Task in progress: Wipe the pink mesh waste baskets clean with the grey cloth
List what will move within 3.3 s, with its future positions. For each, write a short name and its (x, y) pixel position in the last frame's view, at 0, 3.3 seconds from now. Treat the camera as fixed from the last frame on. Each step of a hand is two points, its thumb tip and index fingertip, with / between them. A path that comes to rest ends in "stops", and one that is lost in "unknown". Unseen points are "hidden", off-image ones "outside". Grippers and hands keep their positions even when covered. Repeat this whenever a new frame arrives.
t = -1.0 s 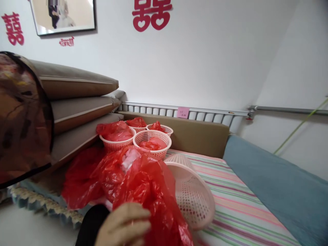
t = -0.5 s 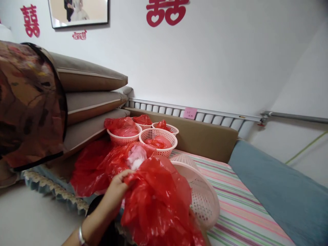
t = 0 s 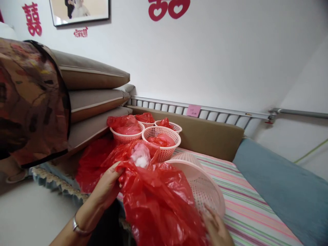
red plastic bin liner: (160, 205) (189, 201)
left hand: (127, 166)/(125, 171) (155, 179)/(161, 162)
right hand: (207, 209)/(205, 203) (234, 232)/(234, 223)

